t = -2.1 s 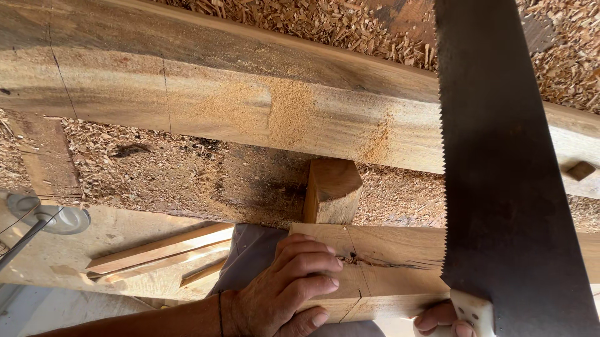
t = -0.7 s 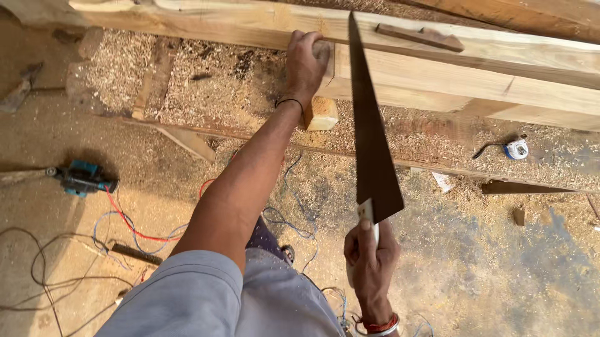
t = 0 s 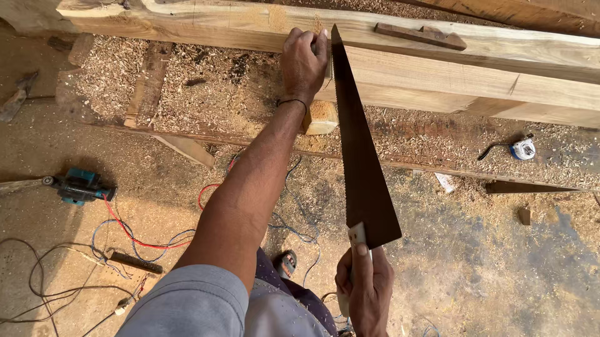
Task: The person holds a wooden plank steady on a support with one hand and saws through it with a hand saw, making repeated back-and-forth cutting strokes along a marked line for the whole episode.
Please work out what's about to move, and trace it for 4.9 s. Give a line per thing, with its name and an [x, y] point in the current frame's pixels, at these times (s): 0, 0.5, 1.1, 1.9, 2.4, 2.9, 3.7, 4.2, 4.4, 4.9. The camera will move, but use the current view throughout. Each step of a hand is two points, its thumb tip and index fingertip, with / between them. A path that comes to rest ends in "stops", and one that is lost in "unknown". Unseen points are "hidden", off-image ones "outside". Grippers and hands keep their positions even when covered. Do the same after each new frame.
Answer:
hand saw with white handle: [364, 173] [358, 174] [353, 90] [348, 165] [349, 117] [353, 86] [360, 183] [352, 174] [356, 130] [349, 176]
left hand: [324, 30]/[317, 47] [328, 37]/[323, 45] [336, 33]/[327, 40] [338, 28]/[331, 38] [337, 29]/[330, 36] [341, 25]/[332, 35] [345, 27]/[337, 35] stops
right hand: [364, 244]/[346, 248] [356, 242]/[343, 240] [349, 146]/[338, 151] [332, 231]/[333, 212] [334, 181]/[336, 162] [344, 140]/[331, 153] [347, 250]/[335, 246] [336, 244]/[326, 241] [345, 193]/[332, 198] [334, 240]/[328, 234]

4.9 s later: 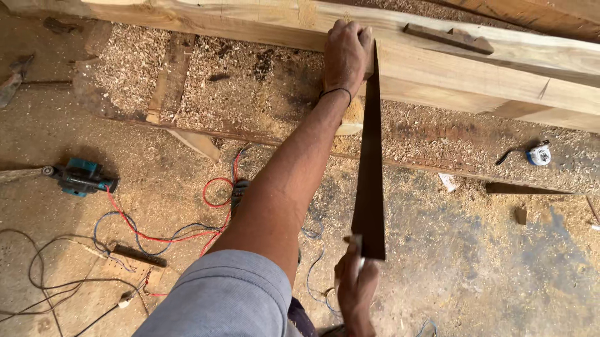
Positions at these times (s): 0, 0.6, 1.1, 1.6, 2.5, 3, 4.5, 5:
hand saw with white handle: [370, 178] [374, 164] [367, 182] [366, 180] [378, 89] [380, 89] [368, 170] [363, 186]
right hand: [356, 241]/[347, 234] [362, 229]/[356, 218] [352, 244]/[345, 237] [351, 242]/[342, 236] [364, 142]/[353, 149] [368, 148]/[351, 159] [355, 232]/[347, 227] [347, 249]/[341, 241]

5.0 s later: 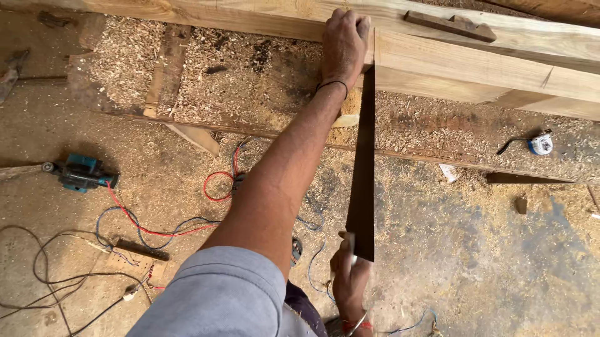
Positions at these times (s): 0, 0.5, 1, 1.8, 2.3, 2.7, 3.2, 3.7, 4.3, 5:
hand saw with white handle: [364, 178] [365, 162] [371, 138] [371, 150] [364, 168] [367, 132] [374, 96] [374, 89] [357, 125] [350, 201]
left hand: [367, 15]/[360, 23] [369, 14]/[362, 22] [369, 17]/[364, 25] [369, 15]/[362, 21] [369, 16]/[362, 23] [366, 17]/[359, 24] [366, 12]/[358, 20] [364, 13]/[355, 20] [351, 9]/[345, 18] [347, 59]/[351, 56]
right hand: [348, 241]/[342, 233] [350, 222]/[340, 216] [353, 199]/[348, 196] [358, 212]/[350, 205] [349, 226]/[339, 225] [351, 193]/[345, 193] [358, 151]/[353, 152] [358, 150]/[349, 157] [342, 187]/[336, 189] [342, 229]/[326, 227]

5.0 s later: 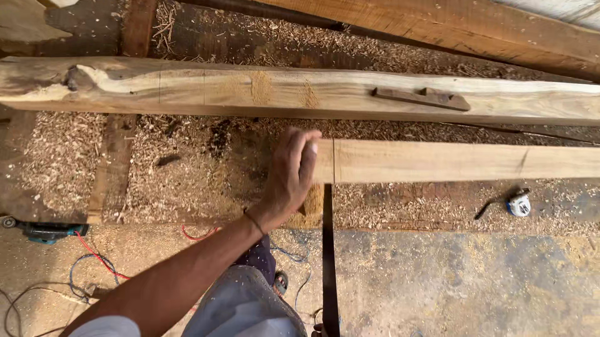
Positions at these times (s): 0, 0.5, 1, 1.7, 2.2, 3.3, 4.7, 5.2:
hand saw with white handle: [329, 253] [336, 333] [337, 334] [339, 335] [347, 266] [349, 254] [350, 167] [353, 147]
left hand: [311, 146]/[316, 139] [318, 186]/[313, 170] [323, 205]/[315, 181] [318, 186]/[323, 171] [316, 133]/[319, 129] [333, 74]/[325, 79] [335, 67]/[328, 71] [337, 69]/[327, 70]
right hand: [321, 286]/[305, 281] [302, 329]/[288, 326] outside [308, 333]/[307, 325] outside/[341, 333] [337, 333]/[340, 305] [337, 224]/[335, 214] [343, 214]/[338, 200]

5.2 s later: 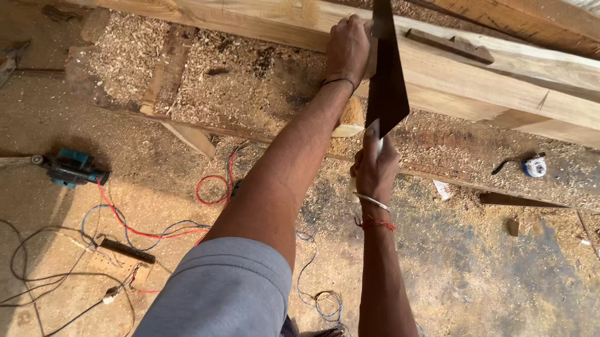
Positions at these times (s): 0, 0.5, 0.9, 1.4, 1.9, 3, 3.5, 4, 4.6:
hand saw with white handle: [386, 75] [384, 89] [367, 174] [364, 180] [375, 169] [367, 154] [366, 183] [369, 199] [343, 203]
left hand: [374, 17]/[363, 23] [375, 19]/[362, 24] [374, 25]/[362, 31] [374, 21]/[363, 29] [378, 23]/[366, 31] [378, 26]/[367, 32] [378, 82]/[361, 31] [370, 103]/[365, 53] [339, 93]/[332, 47]
right hand: [371, 139]/[364, 136] [369, 148]/[366, 143] [346, 240]/[344, 230] [341, 243]/[337, 235] [354, 237]/[351, 230] [346, 216]/[343, 209] [344, 248]/[337, 264] [344, 264]/[333, 262] [327, 268]/[323, 258]

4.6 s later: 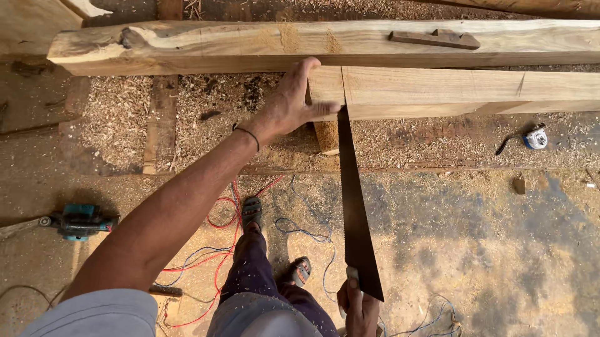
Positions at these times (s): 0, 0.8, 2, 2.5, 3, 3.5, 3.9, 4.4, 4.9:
hand saw with white handle: [356, 211] [353, 109] [353, 134] [352, 119] [352, 129] [353, 164] [347, 207] [343, 201] [422, 196]
left hand: [333, 111]/[316, 64] [332, 37]/[326, 46] [336, 35]/[326, 38] [333, 36]/[322, 35] [335, 34]/[323, 32] [337, 34]/[324, 31] [335, 34]/[321, 30] [328, 33]/[319, 32] [326, 38]/[319, 44]
right hand: [354, 278]/[347, 268] [350, 168]/[345, 159] [349, 193]/[344, 182] [349, 180]/[338, 178] [348, 194]/[340, 192] [348, 224]/[340, 221] [340, 270]/[333, 266] [338, 264]/[330, 267] [425, 272]/[409, 273]

